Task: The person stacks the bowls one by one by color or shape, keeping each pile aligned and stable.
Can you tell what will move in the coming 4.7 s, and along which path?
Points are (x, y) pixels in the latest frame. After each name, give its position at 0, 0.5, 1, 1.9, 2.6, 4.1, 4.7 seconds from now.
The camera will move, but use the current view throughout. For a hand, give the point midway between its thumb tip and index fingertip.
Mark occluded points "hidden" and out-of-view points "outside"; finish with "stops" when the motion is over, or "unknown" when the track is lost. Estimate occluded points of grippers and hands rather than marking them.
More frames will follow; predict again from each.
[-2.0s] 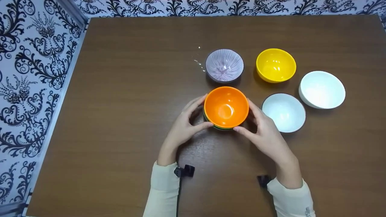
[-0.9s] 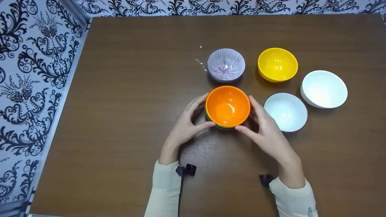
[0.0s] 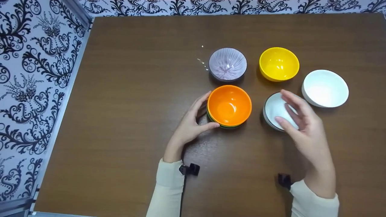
left hand: (217, 109) (217, 110) (217, 109) (216, 109) (216, 109) (209, 101) (226, 103)
right hand: (281, 109) (315, 112) (313, 117) (304, 118) (303, 118) (306, 116) (305, 110)

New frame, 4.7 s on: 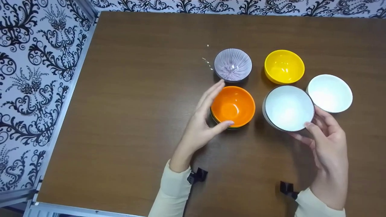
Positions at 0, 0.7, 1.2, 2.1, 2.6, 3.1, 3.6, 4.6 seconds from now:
pale blue bowl with dark rim: (289, 108) (279, 106) (268, 107) (250, 103) (242, 101) (239, 101) (236, 102) (234, 104)
left hand: (230, 105) (246, 111) (245, 114) (231, 108) (224, 106) (221, 105) (220, 106) (219, 108)
right hand: (309, 115) (302, 112) (289, 111) (271, 108) (260, 111) (255, 109) (252, 109) (250, 111)

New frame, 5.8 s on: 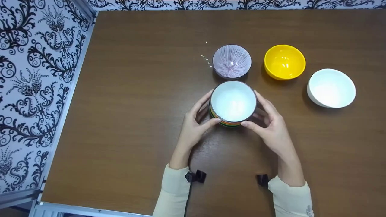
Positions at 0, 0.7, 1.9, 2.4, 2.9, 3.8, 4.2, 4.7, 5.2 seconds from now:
right hand: (249, 109) (249, 109) (249, 109) (249, 109) (251, 110) (260, 109) (264, 108) (270, 110) (279, 109)

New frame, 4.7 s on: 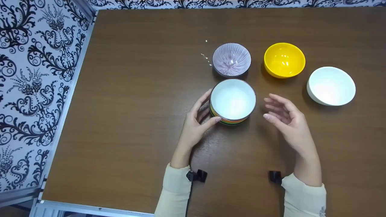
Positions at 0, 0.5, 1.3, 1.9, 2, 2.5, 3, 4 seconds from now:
right hand: (269, 107) (278, 107) (311, 99) (335, 95) (337, 95) (354, 94) (359, 97) (346, 100)

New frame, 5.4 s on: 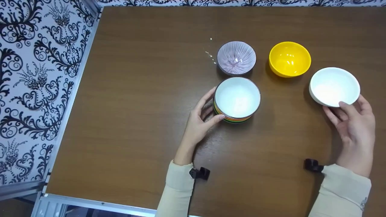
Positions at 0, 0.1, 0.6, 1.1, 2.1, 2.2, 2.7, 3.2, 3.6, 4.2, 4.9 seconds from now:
plain white bowl: (335, 87) (334, 88) (336, 87) (335, 85) (311, 84) (308, 84) (298, 82) (293, 82) (291, 81) (290, 80) (286, 79)
right hand: (346, 98) (346, 98) (350, 99) (351, 96) (327, 93) (325, 92) (316, 91) (311, 91) (309, 90) (308, 89) (304, 87)

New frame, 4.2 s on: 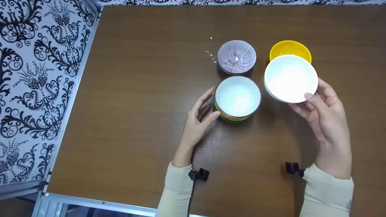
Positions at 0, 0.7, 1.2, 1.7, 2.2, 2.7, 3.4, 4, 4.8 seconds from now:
plain white bowl: (291, 79) (287, 77) (283, 78) (277, 79) (273, 80) (268, 82) (261, 83) (254, 84) (248, 87)
right hand: (309, 88) (305, 85) (302, 85) (297, 86) (293, 86) (289, 86) (281, 87) (275, 88) (269, 90)

